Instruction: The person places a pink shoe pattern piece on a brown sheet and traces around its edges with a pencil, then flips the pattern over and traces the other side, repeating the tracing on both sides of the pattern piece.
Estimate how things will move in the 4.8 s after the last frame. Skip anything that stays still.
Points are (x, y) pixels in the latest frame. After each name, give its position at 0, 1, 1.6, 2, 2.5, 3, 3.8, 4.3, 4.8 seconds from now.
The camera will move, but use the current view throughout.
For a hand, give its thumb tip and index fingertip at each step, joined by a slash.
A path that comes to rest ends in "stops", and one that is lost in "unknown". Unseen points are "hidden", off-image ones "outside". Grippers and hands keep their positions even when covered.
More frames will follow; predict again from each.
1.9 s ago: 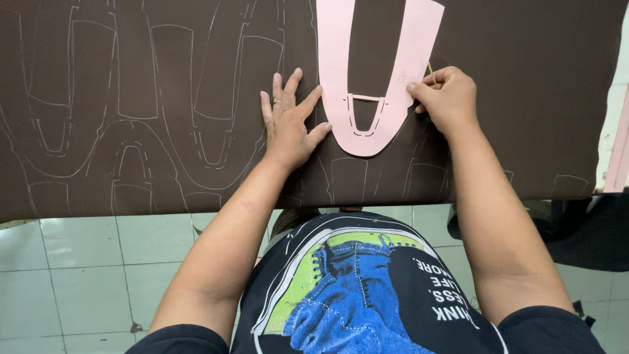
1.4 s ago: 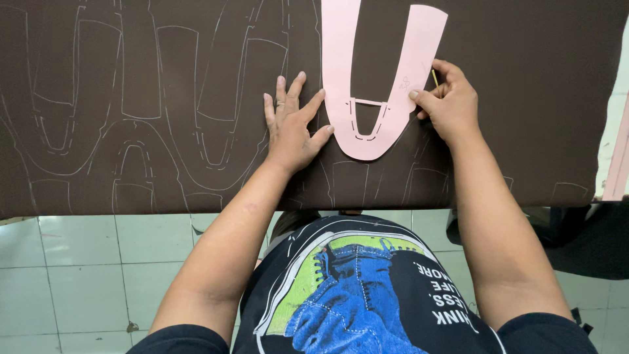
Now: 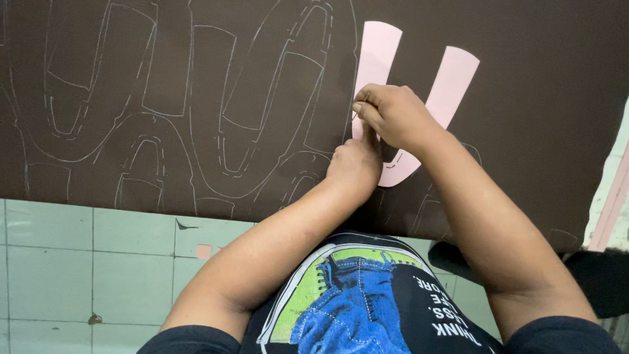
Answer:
thin yellow pencil: (357, 114) (376, 22) (410, 40) (387, 129) (404, 128) (390, 164) (415, 134) (436, 96) (452, 47)
left hand: (373, 148)/(361, 120) (369, 134)/(379, 86) (362, 172)/(376, 89) (360, 170)/(374, 86) (358, 169)/(372, 85) (358, 167)/(370, 82) (368, 127)/(371, 87) (376, 134)/(408, 107) (382, 145)/(417, 117)
right hand: (356, 105)/(357, 105) outside/(375, 0) (409, 35)/(410, 36) (393, 128)/(391, 126) (393, 127)/(391, 124) (386, 164)/(384, 160) (416, 133)/(413, 133) (432, 89)/(431, 88) (451, 32)/(448, 39)

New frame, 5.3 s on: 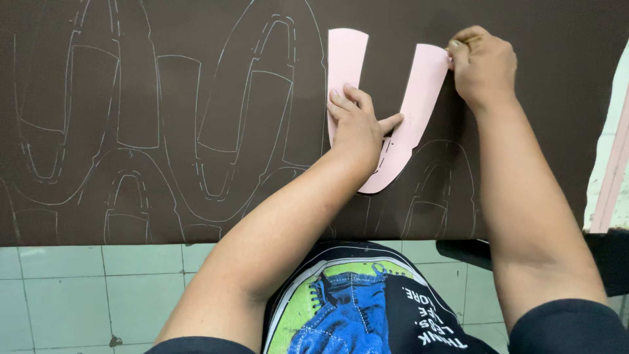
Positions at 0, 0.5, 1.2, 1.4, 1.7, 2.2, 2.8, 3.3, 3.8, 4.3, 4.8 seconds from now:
thin yellow pencil: (453, 47) (457, 73) (382, 192) (361, 191) (339, 149) (375, 132) (382, 184) (416, 155) (411, 170) (402, 188) (386, 190)
left hand: (368, 150)/(401, 111) (368, 146)/(398, 110) (348, 141)/(377, 96) (343, 155)/(353, 96) (338, 101)/(347, 105) (348, 139)/(349, 108) (358, 173)/(353, 116) (357, 174)/(352, 115) (356, 174)/(349, 115) (349, 179)/(346, 118) (350, 178)/(346, 117)
right hand: (451, 32)/(445, 38) (448, 71)/(447, 69) (378, 193)/(380, 188) (357, 192)/(360, 187) (336, 149)/(338, 147) (379, 129)/(376, 127) (381, 182)/(380, 178) (407, 153)/(407, 149) (400, 162)/(401, 159) (390, 180)/(391, 176) (381, 188)/(382, 186)

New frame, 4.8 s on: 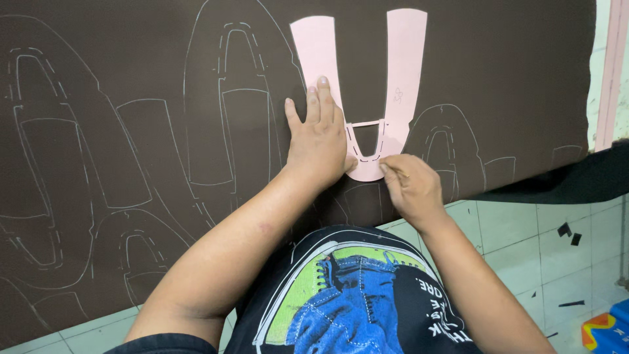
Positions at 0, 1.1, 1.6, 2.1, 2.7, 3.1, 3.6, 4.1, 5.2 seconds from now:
pink U-shaped shoe pattern: (366, 123) (366, 123) (366, 123) (366, 123) (366, 123) (366, 123) (368, 121) (411, 32) outside
thin yellow pencil: (388, 165) (362, 149) (359, 140) (363, 133) (420, 125) (414, 120) (409, 100) (475, 57) (450, 28)
left hand: (349, 163)/(327, 103) (351, 162)/(329, 103) (352, 164)/(329, 102) (349, 157)/(329, 104) (350, 163)/(329, 99) (343, 163)/(321, 98) (325, 115)/(311, 99) (318, 75)/(335, 43) (314, 104)/(325, 93)
right hand: (383, 165)/(383, 163) (362, 152)/(361, 147) (359, 138)/(357, 133) (359, 134)/(356, 129) (407, 121)/(402, 118) (402, 117)/(395, 117) (402, 113)/(389, 108) (455, 73)/(448, 70) (431, 48)/(431, 25)

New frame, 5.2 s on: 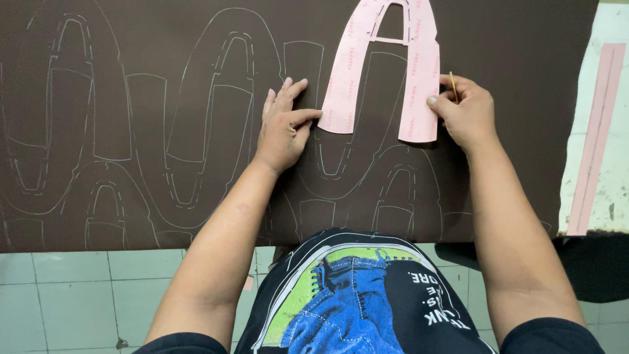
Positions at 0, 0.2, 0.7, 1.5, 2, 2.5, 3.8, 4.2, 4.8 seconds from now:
thin yellow pencil: (453, 87) (455, 87) (454, 88) (437, 91) (438, 91) (437, 90) (442, 128) (440, 132) (438, 137)
left hand: (310, 122)/(322, 115) (319, 129)/(320, 112) (322, 128)/(320, 112) (320, 129)/(321, 109) (320, 127)/(322, 109) (311, 121)/(319, 107) (315, 127)/(319, 107) (316, 126)/(321, 107) (321, 126)/(323, 99)
right hand: (431, 99)/(437, 80) (431, 100)/(439, 82) (431, 100)/(438, 83) (430, 103)/(439, 86) (431, 103)/(440, 86) (430, 103)/(440, 87) (421, 147)/(437, 115) (419, 145)/(434, 122) (411, 139)/(433, 126)

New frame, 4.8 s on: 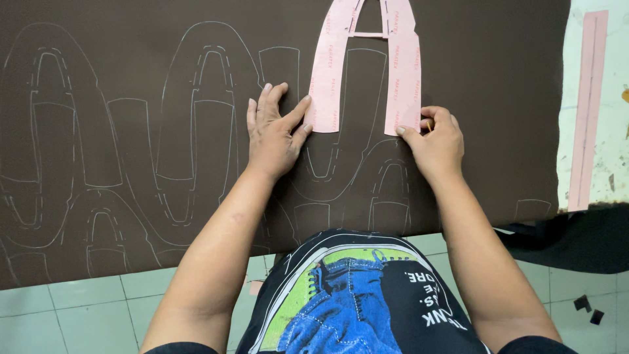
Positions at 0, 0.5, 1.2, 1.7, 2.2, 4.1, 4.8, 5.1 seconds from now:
thin yellow pencil: (429, 125) (435, 131) (435, 135) (435, 119) (321, 107) outside (433, 109) (439, 143)
left hand: (310, 128)/(309, 100) (305, 127)/(309, 100) (298, 121)/(308, 101) (344, 114)/(339, 97) (406, 119)/(397, 79) (409, 135)/(404, 85) (402, 134)/(396, 83) (390, 124)/(393, 83)
right hand: (402, 130)/(424, 114) (413, 137)/(422, 113) (418, 134)/(420, 114) (424, 121)/(426, 110) (323, 98)/(323, 97) outside (440, 109)/(441, 112) (441, 142)/(441, 142)

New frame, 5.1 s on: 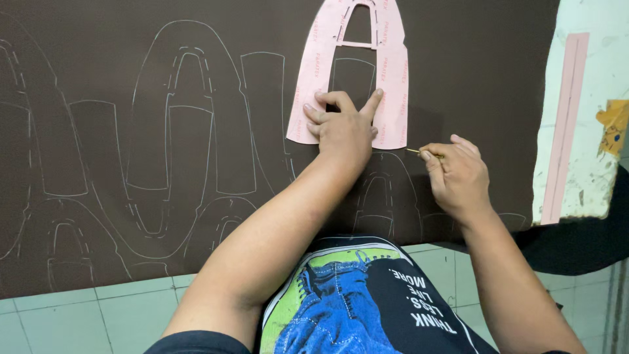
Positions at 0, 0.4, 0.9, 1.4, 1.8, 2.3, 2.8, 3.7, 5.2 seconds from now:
thin yellow pencil: (423, 152) (397, 155) (391, 139) (397, 109) (394, 44) (398, 50) (399, 39) (357, 37) (339, 118)
left hand: (375, 130)/(379, 89) (373, 131)/(374, 90) (374, 131)/(377, 91) (379, 145)/(360, 88) (379, 144)/(382, 98) (379, 146)/(383, 98) (379, 146)/(383, 98) (383, 144)/(387, 98) (314, 119)/(324, 112)
right hand: (424, 152)/(425, 152) (390, 155)/(393, 152) (387, 137)/(390, 137) (392, 109)/(396, 109) (391, 37)/(393, 40) (391, 42)/(385, 41) (388, 31)/(384, 34) (355, 31)/(357, 31) (341, 123)/(338, 116)

